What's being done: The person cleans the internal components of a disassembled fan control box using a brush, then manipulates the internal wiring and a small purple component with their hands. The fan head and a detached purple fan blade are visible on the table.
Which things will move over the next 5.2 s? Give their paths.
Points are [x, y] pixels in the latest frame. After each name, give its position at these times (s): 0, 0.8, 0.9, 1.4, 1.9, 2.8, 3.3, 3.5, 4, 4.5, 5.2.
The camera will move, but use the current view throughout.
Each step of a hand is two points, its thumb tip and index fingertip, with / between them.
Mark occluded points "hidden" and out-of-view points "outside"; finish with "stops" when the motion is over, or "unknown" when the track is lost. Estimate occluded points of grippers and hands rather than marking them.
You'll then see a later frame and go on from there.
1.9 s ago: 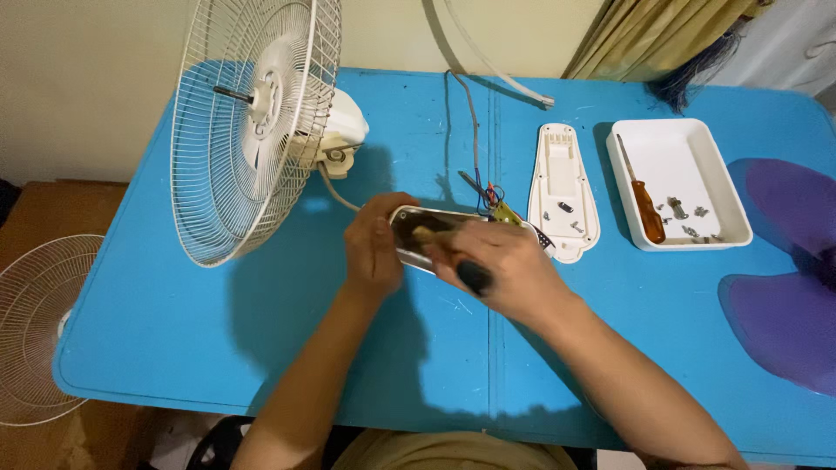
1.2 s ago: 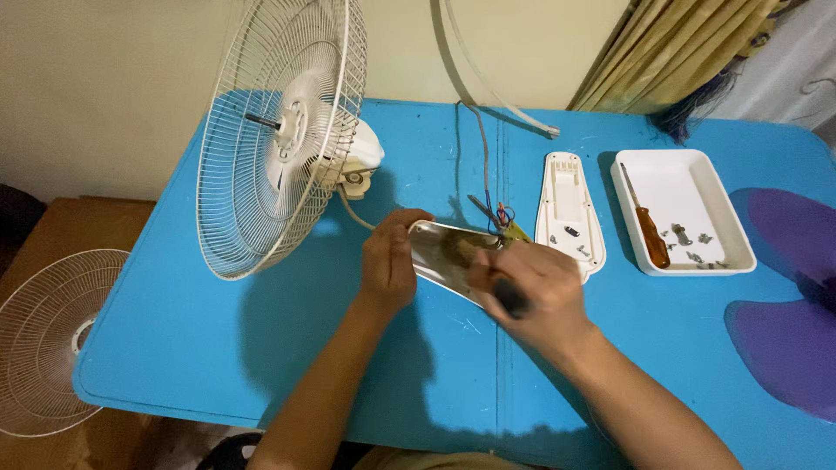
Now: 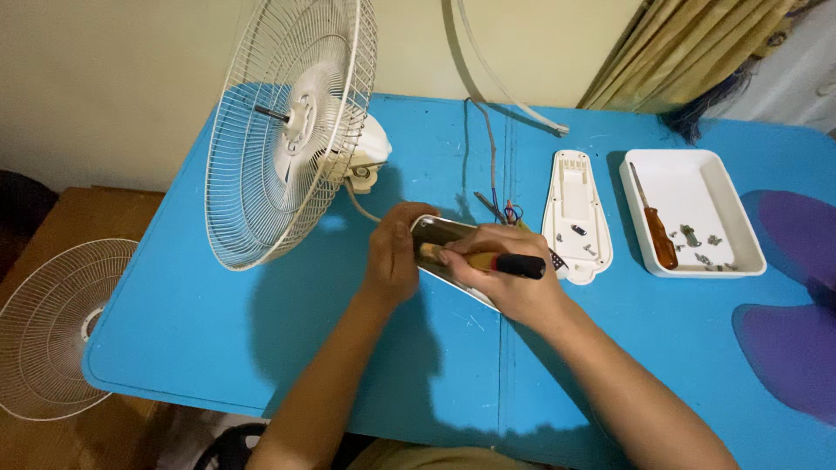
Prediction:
wooden paintbrush with black-tipped handle: [468, 260] [509, 272] [506, 267] [517, 261] [519, 261] [597, 250] [578, 253] [568, 256] [565, 258] [576, 256] [490, 262]
white fan control box housing: [465, 266] [473, 262] [473, 261] [473, 260] [473, 261] [485, 246] stops
left hand: [400, 221]/[431, 213] [400, 217]/[428, 215] [400, 217]/[428, 214] [400, 217]/[428, 214] [399, 218]/[427, 215] [422, 193]/[438, 185] [421, 192]/[438, 183] [421, 191]/[438, 184] [422, 193]/[438, 185] [418, 197]/[437, 190] [416, 207]/[434, 200]
right hand: [443, 261]/[455, 255] [489, 276]/[515, 278] [484, 265]/[518, 274] [504, 259]/[523, 264] [508, 268]/[532, 276] [592, 244]/[611, 252] [571, 249]/[602, 257] [554, 260]/[586, 264] [546, 261]/[567, 270] [556, 256]/[575, 262] [484, 280]/[496, 270]

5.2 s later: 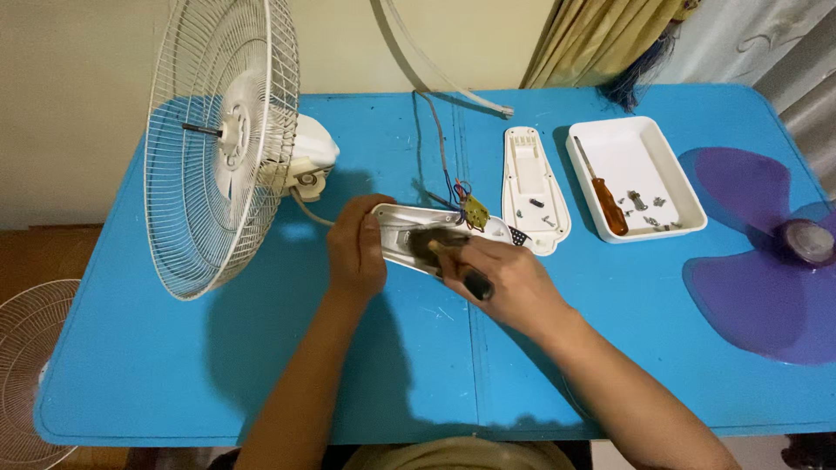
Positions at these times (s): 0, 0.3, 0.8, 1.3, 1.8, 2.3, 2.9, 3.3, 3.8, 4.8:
wooden paintbrush with black-tipped handle: [451, 258] [463, 256] [462, 262] [450, 269] [414, 253] [405, 246] [396, 261] [406, 244] [433, 248] [409, 272]
white fan control box housing: [444, 236] [444, 240] [437, 248] [436, 248] [427, 245] [411, 260] [409, 239] [407, 263] [412, 267] [424, 236]
left hand: [370, 212]/[388, 202] [370, 216]/[388, 205] [365, 230]/[382, 213] [365, 236]/[383, 216] [366, 238]/[382, 217] [360, 239]/[384, 217] [363, 241]/[385, 218] [358, 241]/[381, 217] [351, 249]/[381, 218] [355, 242]/[380, 215]
right hand: [447, 277]/[457, 266] [459, 262]/[476, 259] [457, 276]/[453, 254] [446, 279]/[454, 276] [415, 273]/[433, 259] [405, 257]/[420, 247] [403, 276]/[417, 263] [396, 248]/[410, 242] [406, 245]/[416, 242] [399, 279]/[393, 244]

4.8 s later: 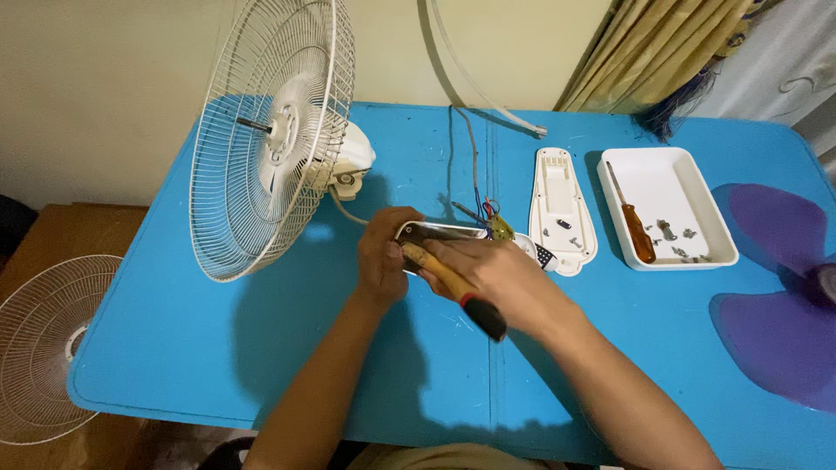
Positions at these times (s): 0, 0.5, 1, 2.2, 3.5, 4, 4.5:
wooden paintbrush with black-tipped handle: [441, 273] [456, 260] [457, 253] [535, 264] [529, 242] [525, 243] [536, 242]
white fan control box housing: [457, 240] [455, 248] [457, 247] [465, 257] [471, 255] stops
left hand: [393, 240]/[416, 217] [395, 235]/[417, 216] [394, 233]/[415, 216] [406, 223]/[419, 213] [408, 215]/[420, 206] [408, 206]/[422, 199] [408, 206]/[421, 198]
right hand: [431, 279]/[428, 246] [467, 283]/[465, 237] [451, 275]/[461, 248] [513, 268]/[516, 257] [523, 258]/[514, 233] [523, 254]/[524, 241] [537, 252]/[562, 275]

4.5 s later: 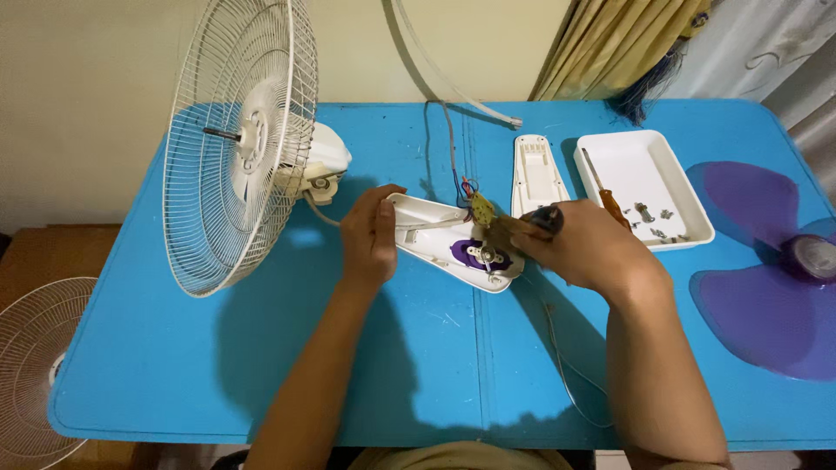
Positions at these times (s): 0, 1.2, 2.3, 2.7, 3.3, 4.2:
wooden paintbrush with black-tipped handle: [515, 228] [585, 187] [673, 172] [659, 179] [647, 183] [645, 185]
left hand: [386, 200]/[399, 192] [386, 200]/[399, 188] [437, 218]/[444, 208] [452, 235]/[452, 207] [447, 244]/[416, 205] [444, 245]/[427, 207]
right hand: [516, 238]/[542, 259] [567, 193]/[576, 179] [728, 177]/[721, 177] [680, 196]/[693, 197] [651, 202]/[668, 203] [485, 260]/[492, 241]

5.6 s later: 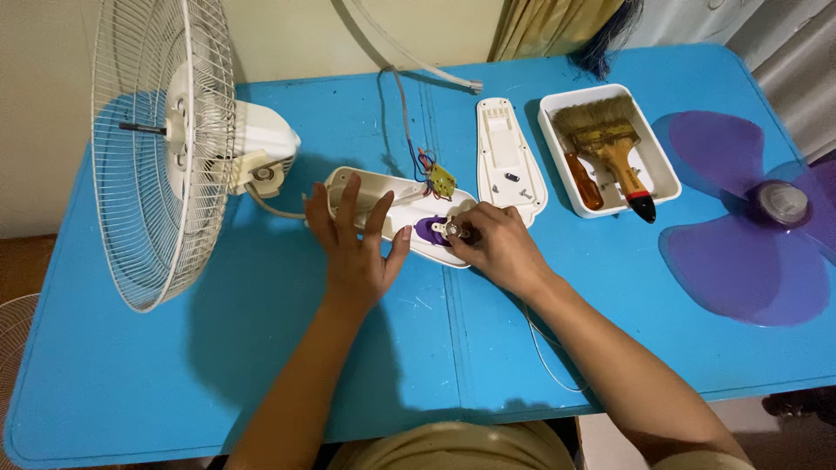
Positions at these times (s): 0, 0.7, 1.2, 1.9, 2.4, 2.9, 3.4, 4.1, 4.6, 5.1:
left hand: [406, 227]/[386, 195] [407, 228]/[387, 195] [405, 228]/[387, 196] [406, 229]/[386, 196] [405, 228]/[386, 197] [405, 228]/[386, 198] [405, 228]/[388, 197] [444, 258]/[441, 224] [447, 259]/[448, 229] [450, 261]/[448, 231]
right hand: [450, 248]/[458, 226] [450, 247]/[455, 226] [450, 245]/[458, 231] [450, 245]/[453, 219] [451, 240]/[456, 223] [455, 233]/[458, 224] [518, 200]/[518, 187] [532, 205]/[533, 196] [518, 214]/[518, 210] [532, 193]/[536, 187]

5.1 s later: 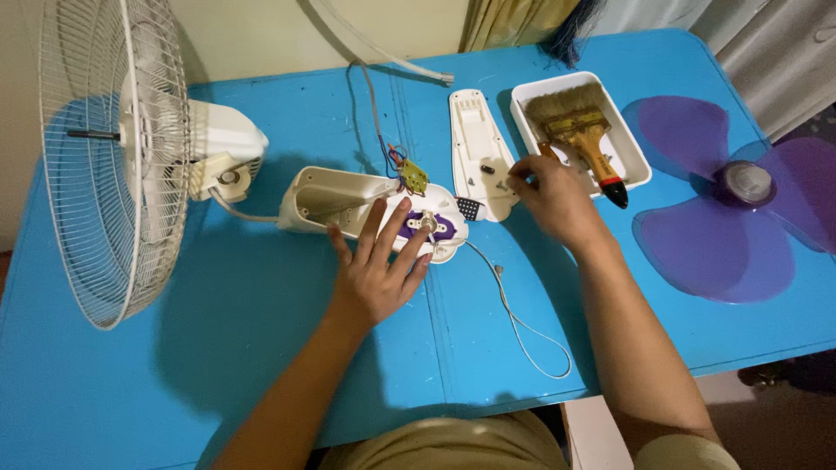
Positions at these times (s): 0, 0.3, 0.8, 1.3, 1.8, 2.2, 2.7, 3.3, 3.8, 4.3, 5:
wooden paintbrush with black-tipped handle: [584, 136] [584, 136] [541, 127] [528, 116] [513, 122] [513, 122] [534, 110] [582, 123] stops
white fan control box housing: [374, 209] [375, 213] [342, 225] [283, 286] stops
small rotary switch on purple mount: [427, 225] [429, 223] [400, 232] [372, 245] stops
left hand: [429, 257]/[425, 226] [425, 254]/[426, 226] [416, 284]/[415, 256] [427, 322]/[433, 297] [496, 294]/[495, 252] [513, 278]/[505, 238] [530, 273]/[527, 234] [515, 250]/[519, 215] [463, 238]/[460, 221] [421, 231]/[413, 223] [422, 224]/[414, 211]
right hand: [509, 183]/[513, 178] [489, 208]/[492, 201] [524, 169]/[531, 153] [571, 166]/[580, 152] [560, 166]/[571, 144] [543, 174]/[546, 177] [560, 170]/[568, 165] [529, 173]/[521, 174] [471, 218]/[461, 227] [492, 208]/[491, 195] [498, 213]/[504, 211]

